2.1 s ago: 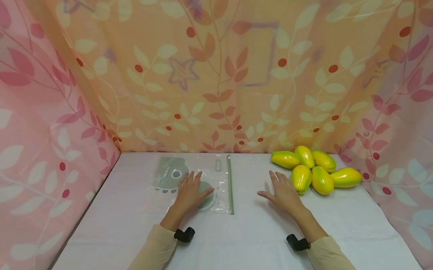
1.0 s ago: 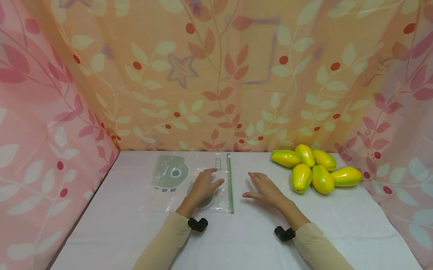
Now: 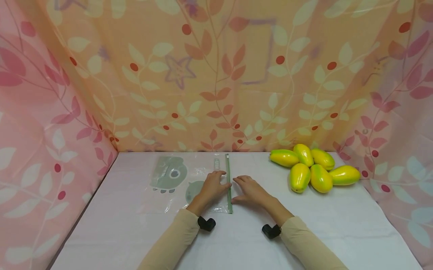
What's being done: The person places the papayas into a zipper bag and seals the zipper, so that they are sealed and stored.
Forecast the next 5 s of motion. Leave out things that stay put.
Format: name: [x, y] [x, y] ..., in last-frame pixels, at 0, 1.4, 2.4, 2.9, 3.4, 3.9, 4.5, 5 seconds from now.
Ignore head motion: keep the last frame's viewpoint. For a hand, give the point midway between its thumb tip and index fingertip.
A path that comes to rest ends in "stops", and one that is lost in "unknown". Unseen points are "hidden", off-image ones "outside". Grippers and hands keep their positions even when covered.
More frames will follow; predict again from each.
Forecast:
left hand: [228, 179] [226, 184] [224, 190] [222, 191] [221, 188] [221, 186] [219, 189] [223, 191]

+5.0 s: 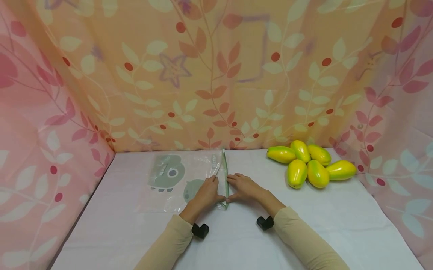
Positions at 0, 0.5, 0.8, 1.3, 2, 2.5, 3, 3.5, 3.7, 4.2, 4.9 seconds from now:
yellow-green papaya: [297, 173] [297, 173] [297, 173] [297, 173] [297, 173] [297, 174] [297, 173] [296, 173] [296, 173] [296, 171] [287, 167]
right hand: [225, 191] [232, 184] [241, 179] [265, 168] [291, 166] [296, 172] [294, 172] [295, 171] [294, 172] [294, 168] [287, 162]

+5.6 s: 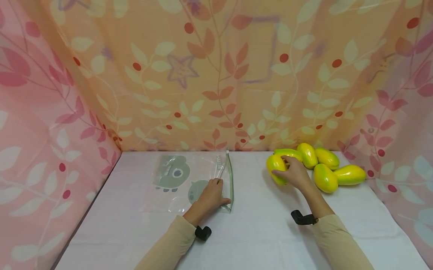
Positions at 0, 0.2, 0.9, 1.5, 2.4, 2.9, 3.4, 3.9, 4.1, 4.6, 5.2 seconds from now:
yellow-green papaya: [277, 170] [272, 170] [252, 172] [239, 175] [232, 174] stops
left hand: [225, 193] [225, 193] [225, 192] [226, 192] [226, 192] [225, 189] [222, 186] [220, 189] [220, 189] [222, 186] [225, 180]
right hand: [276, 164] [270, 164] [251, 166] [237, 169] [229, 169] stops

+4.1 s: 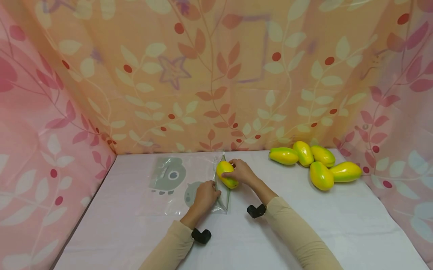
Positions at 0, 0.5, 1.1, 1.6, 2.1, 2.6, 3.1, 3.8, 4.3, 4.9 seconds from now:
yellow-green papaya: [227, 175] [228, 176] [228, 175] [224, 173] [222, 173] [219, 170] [216, 169] stops
left hand: [216, 190] [219, 187] [221, 181] [221, 181] [221, 180] [223, 181] stops
right hand: [225, 170] [227, 170] [227, 169] [227, 169] [226, 175] [224, 172] [224, 172] [229, 169] [240, 164] [252, 157]

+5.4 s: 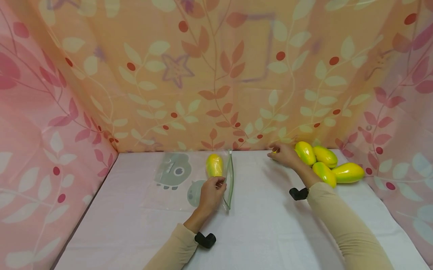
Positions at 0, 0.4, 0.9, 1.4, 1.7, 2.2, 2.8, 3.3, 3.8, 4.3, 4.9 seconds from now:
yellow-green papaya: [286, 156] [286, 156] [285, 155] [285, 155] [285, 155] [286, 155] [286, 155] [286, 156] [283, 156] [277, 159] [272, 163]
right hand: [268, 151] [275, 149] [280, 150] [283, 152] [285, 154] [285, 154] [286, 154] [286, 154] [283, 154] [277, 158] [273, 161]

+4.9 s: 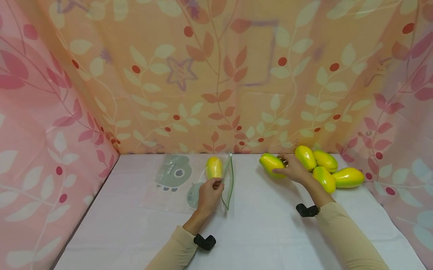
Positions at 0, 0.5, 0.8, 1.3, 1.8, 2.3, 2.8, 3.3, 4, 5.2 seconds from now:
yellow-green papaya: [273, 166] [267, 168] [261, 169] [254, 170] [246, 173] [238, 175] [233, 172] [228, 173] [224, 172] [220, 171]
right hand: [274, 164] [268, 166] [263, 166] [255, 168] [246, 171] [237, 173] [233, 170] [232, 176] [229, 175] [249, 167]

